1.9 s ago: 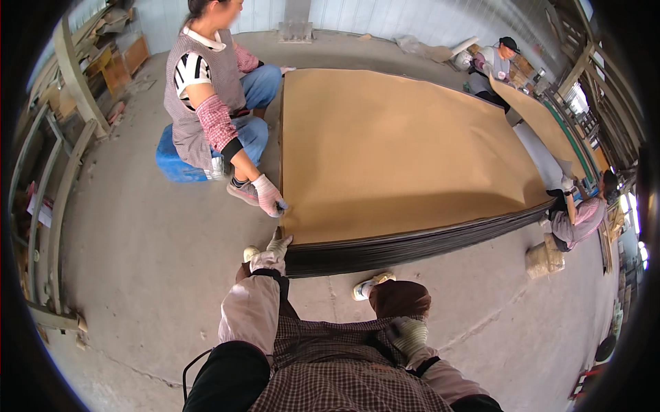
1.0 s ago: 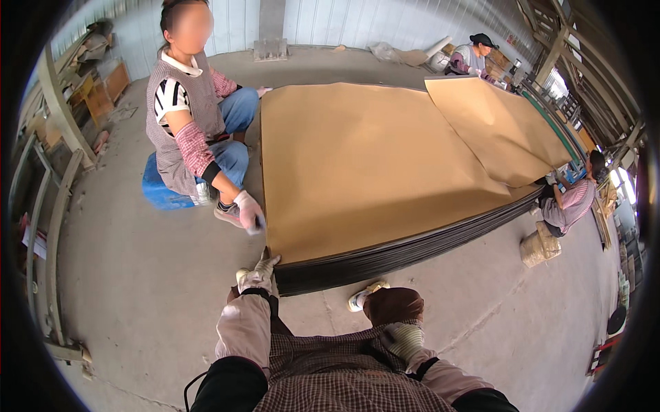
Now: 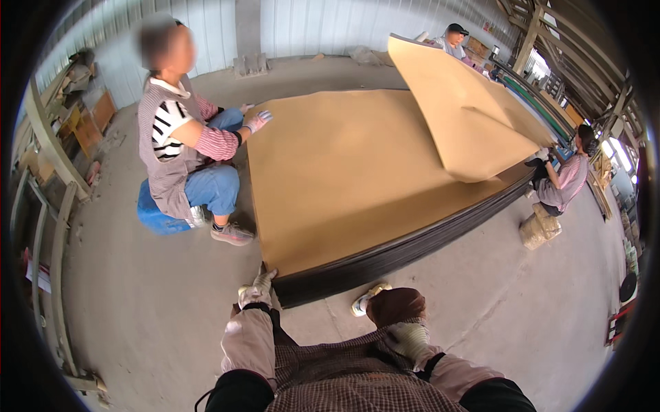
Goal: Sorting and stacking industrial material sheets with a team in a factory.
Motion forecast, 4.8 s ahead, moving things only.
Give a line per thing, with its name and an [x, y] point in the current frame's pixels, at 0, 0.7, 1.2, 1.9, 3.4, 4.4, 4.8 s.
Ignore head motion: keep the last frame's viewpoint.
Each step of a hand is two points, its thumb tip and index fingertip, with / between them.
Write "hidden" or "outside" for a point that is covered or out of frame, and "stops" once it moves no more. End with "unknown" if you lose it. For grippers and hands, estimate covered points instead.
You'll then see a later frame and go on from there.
large brown paper sheet: [466, 111] [466, 111] [357, 168] [357, 176] [363, 170] [375, 172] [375, 172]

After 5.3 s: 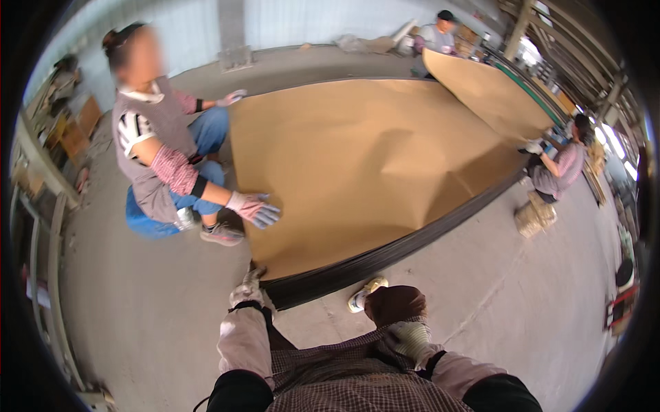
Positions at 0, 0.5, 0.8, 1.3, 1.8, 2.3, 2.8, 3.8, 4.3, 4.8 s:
large brown paper sheet: [490, 96] [490, 96] [490, 96] [490, 96] [490, 96] [490, 96] [490, 96] [348, 161] [367, 155] [367, 155]
left hand: [250, 276]/[248, 278] [244, 282]/[241, 284] [248, 284]/[252, 278] [245, 284]/[248, 279] [247, 288]/[251, 287] [252, 288]/[242, 281] [248, 283]/[234, 277] [292, 247]/[280, 229] [296, 295]/[280, 266] [277, 276]/[274, 271]
right hand: [384, 339]/[389, 332] [380, 337]/[383, 331] [376, 338]/[378, 329] [375, 338]/[376, 328] [378, 338]/[378, 329] [381, 339]/[383, 330] [380, 336]/[385, 330] [380, 338]/[385, 331] stops

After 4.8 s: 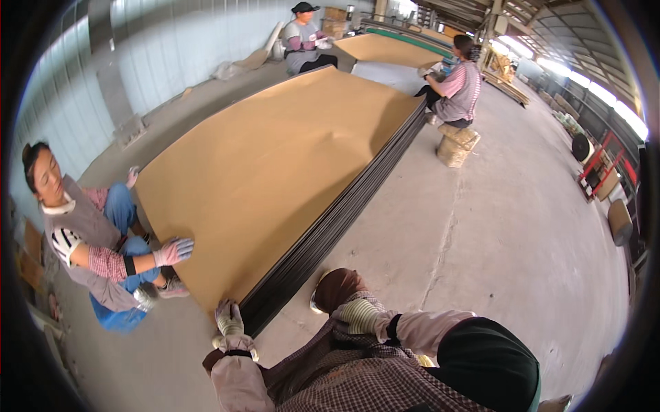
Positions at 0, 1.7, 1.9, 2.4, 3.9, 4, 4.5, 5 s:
large brown paper sheet: [387, 49] [387, 49] [387, 49] [387, 49] [387, 49] [387, 49] [387, 49] [281, 159]

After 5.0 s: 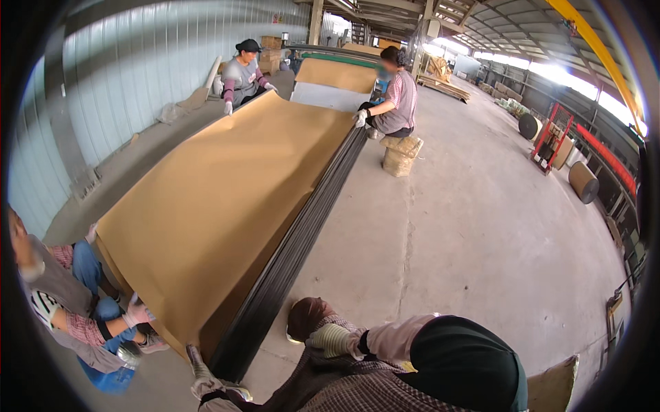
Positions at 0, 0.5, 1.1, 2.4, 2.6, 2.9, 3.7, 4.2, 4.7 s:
large brown paper sheet: [227, 201] [221, 203] [227, 194] [228, 201] [232, 202] [216, 219] [190, 233] [183, 242] [183, 242]
left hand: [195, 349]/[190, 345] [178, 373]/[187, 366] [174, 358]/[179, 351] [201, 357]/[196, 357] [208, 356]/[204, 355] [201, 365]/[199, 363] [214, 358]/[200, 359] [251, 335]/[229, 320] [257, 342]/[230, 323]
right hand: [317, 353]/[310, 345] [315, 353]/[313, 346] [317, 355]/[311, 346] [319, 352]/[311, 343] [323, 351]/[312, 341] [331, 352]/[323, 349] [324, 344]/[326, 339] [324, 348]/[327, 342] [323, 348]/[324, 345]

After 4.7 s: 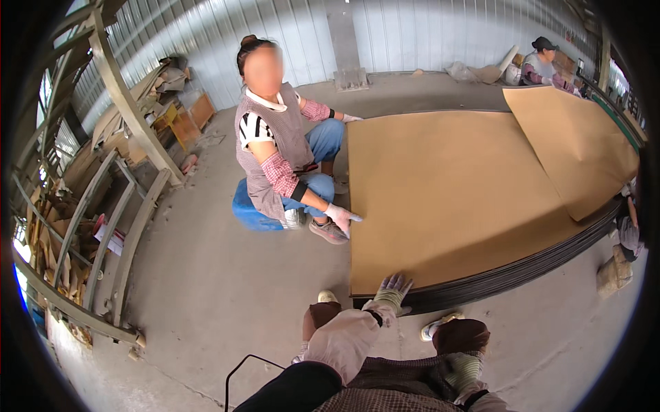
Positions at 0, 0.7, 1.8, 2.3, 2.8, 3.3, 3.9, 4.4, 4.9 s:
large brown paper sheet: [572, 146] [572, 146] [464, 229] [497, 197] [517, 210] [511, 202] [512, 199] [459, 203] [464, 202]
left hand: [409, 311]/[410, 280] [411, 312]/[410, 281] [387, 272]/[382, 273] [364, 278]/[359, 275] [350, 275]/[348, 277] [355, 276]/[354, 277] [349, 281]/[350, 281] [355, 285]/[344, 277] [336, 288]/[342, 291]
right hand: [441, 365]/[444, 363] [442, 363]/[447, 359] [442, 362]/[447, 358] [437, 364]/[439, 361] [435, 362]/[438, 355] [433, 361]/[438, 352] [437, 360]/[441, 350] [439, 363]/[445, 360] [440, 364]/[445, 360]

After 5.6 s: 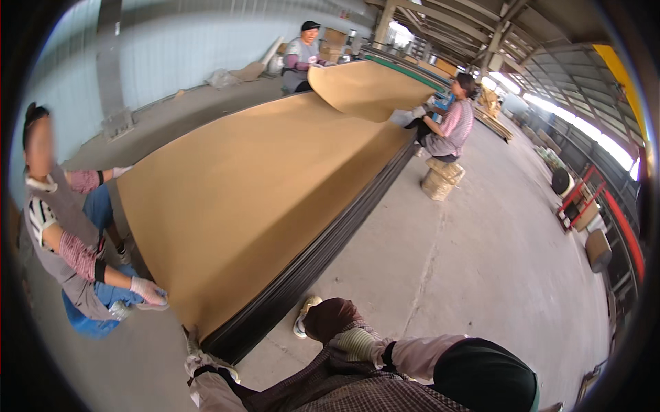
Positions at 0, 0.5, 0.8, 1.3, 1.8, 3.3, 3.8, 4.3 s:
large brown paper sheet: [258, 201] [244, 207] [243, 205] [252, 205] [252, 205] hidden hidden hidden
large brown paper sheet: [369, 90] [369, 90] [369, 90] [369, 90] [369, 90] [369, 90] [257, 197] [276, 188]
left hand: [186, 347]/[191, 349] [189, 350]/[195, 355] [187, 348]/[198, 351] [193, 345]/[212, 351] [188, 345]/[204, 348] [190, 350]/[199, 351] [196, 348]/[203, 348] [194, 337]/[198, 337]

